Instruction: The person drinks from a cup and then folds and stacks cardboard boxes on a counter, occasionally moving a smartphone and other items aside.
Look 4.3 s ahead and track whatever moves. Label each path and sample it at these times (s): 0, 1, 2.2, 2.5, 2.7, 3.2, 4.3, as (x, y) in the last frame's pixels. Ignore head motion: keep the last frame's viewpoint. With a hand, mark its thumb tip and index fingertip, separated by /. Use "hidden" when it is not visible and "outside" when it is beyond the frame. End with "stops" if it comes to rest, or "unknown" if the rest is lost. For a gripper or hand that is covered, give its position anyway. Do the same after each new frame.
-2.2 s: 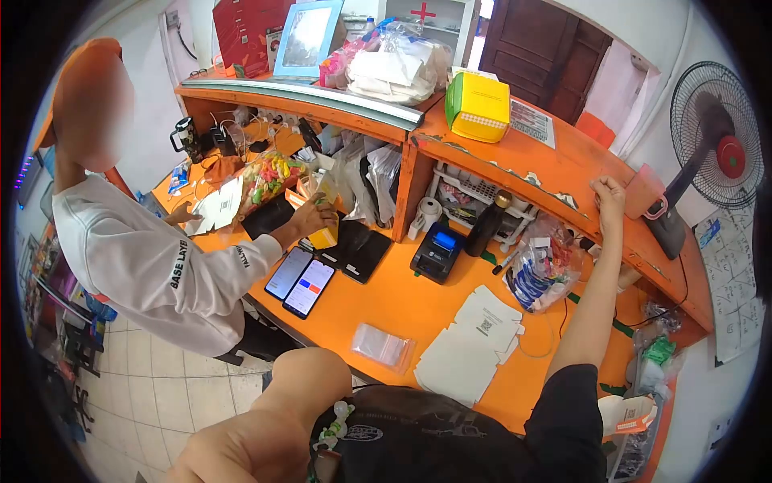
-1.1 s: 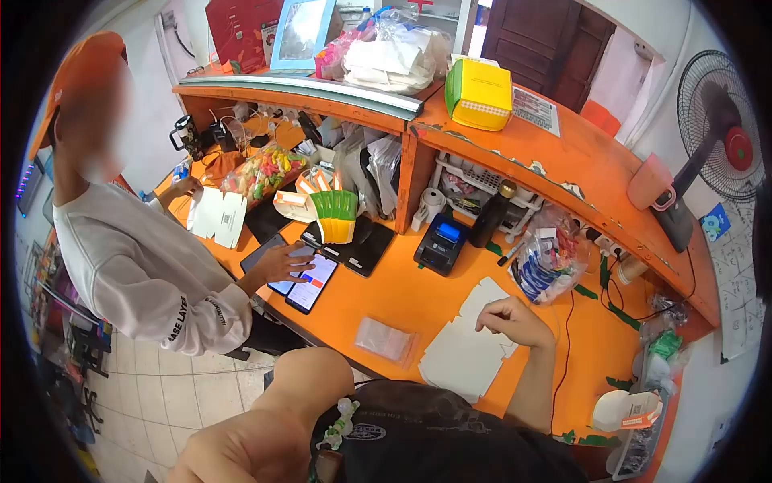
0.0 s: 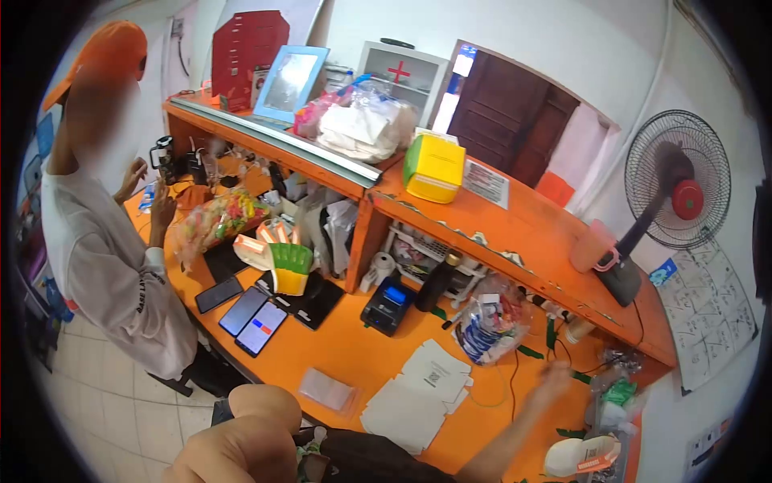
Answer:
right hand: (558, 366)/(552, 368) (699, 412)/(702, 398) unknown

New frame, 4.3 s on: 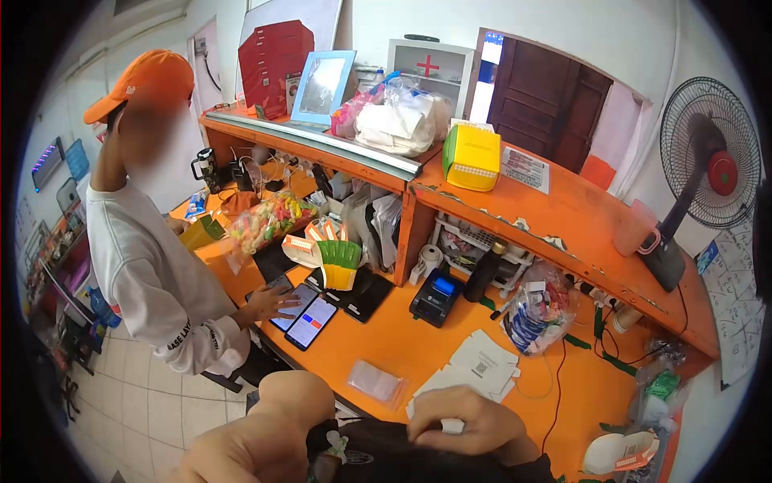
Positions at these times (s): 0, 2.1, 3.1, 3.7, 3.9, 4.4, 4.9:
right hand: (426, 442)/(426, 438) (483, 299)/(479, 305) (466, 329)/(462, 332) (403, 412)/(407, 419) (405, 402)/(410, 405) (670, 241)/(669, 239) (657, 225)/(651, 238)

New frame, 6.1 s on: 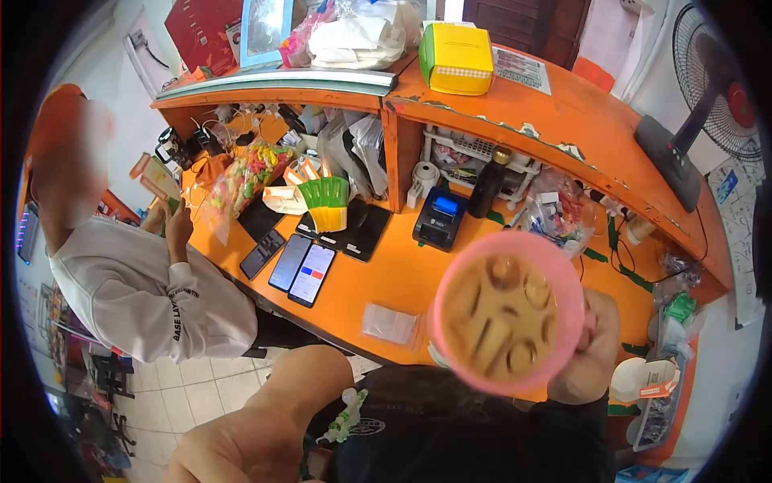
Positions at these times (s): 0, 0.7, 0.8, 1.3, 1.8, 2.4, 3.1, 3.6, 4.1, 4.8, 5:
pink plastic mug: (508, 314) (505, 405) (508, 403) (512, 401) (567, 323) (621, 123) (613, 116) stops
right hand: (546, 352)/(550, 327) (553, 452)/(573, 426) (604, 419)/(584, 423) (571, 444)/(576, 431) (615, 371)/(611, 308) (659, 138)/(657, 132) (659, 127)/(654, 139) (662, 134)/(649, 131) stops

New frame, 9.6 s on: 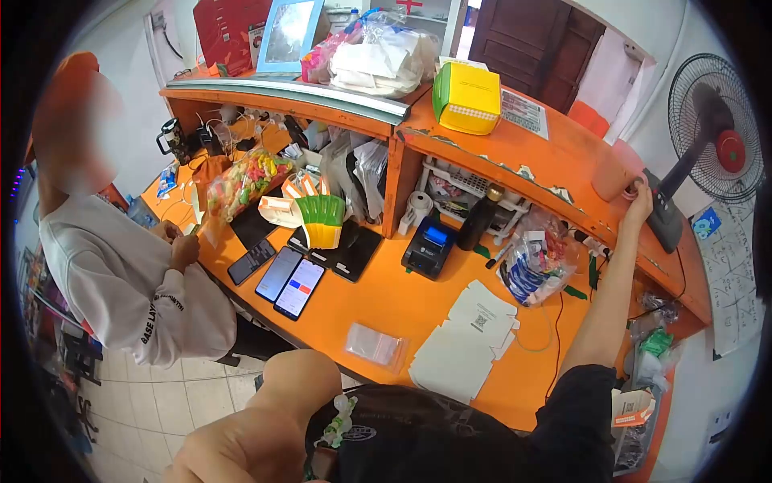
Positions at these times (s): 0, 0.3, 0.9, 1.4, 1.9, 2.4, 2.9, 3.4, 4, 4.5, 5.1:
right hand: (640, 181)/(637, 186) (645, 180)/(639, 184) (657, 200)/(649, 201) (655, 206)/(650, 205) (652, 209)/(650, 214) (648, 208)/(653, 209) (649, 209)/(657, 214) (648, 212)/(656, 209) (648, 207)/(654, 208) stops

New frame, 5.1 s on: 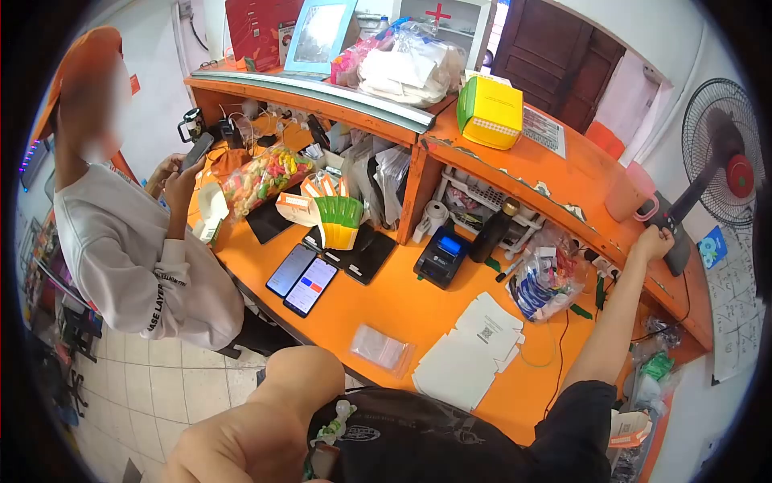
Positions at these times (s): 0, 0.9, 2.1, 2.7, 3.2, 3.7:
right hand: (655, 227)/(662, 229) (655, 226)/(662, 228) (655, 234)/(656, 226) (665, 220)/(685, 215) (668, 224)/(674, 233) (670, 226)/(670, 228)

